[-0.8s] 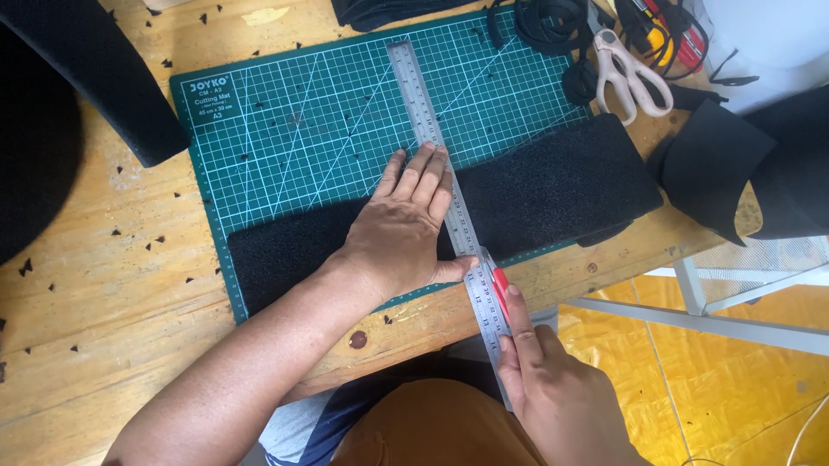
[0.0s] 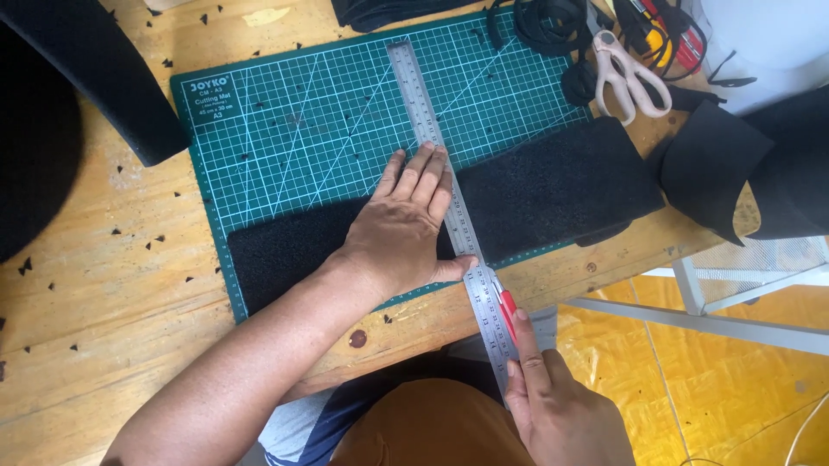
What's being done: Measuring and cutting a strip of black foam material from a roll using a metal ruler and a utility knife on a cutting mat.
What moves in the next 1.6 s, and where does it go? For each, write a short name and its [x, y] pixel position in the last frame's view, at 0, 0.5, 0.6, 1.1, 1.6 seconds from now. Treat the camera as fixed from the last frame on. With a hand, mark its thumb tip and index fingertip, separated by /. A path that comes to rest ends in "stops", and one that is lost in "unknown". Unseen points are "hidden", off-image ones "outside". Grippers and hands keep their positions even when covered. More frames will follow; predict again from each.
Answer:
red utility knife: [512, 318] [568, 283] [549, 238] [524, 178] [516, 162]
left hand: [476, 264]/[451, 163] [478, 263]/[451, 164] [479, 262]/[452, 162] [463, 199]/[454, 166] [346, 252]/[326, 199]
right hand: [509, 372]/[521, 316] [558, 324]/[579, 260] [545, 287]/[559, 224] [520, 218]/[534, 170] [506, 202]/[524, 153]

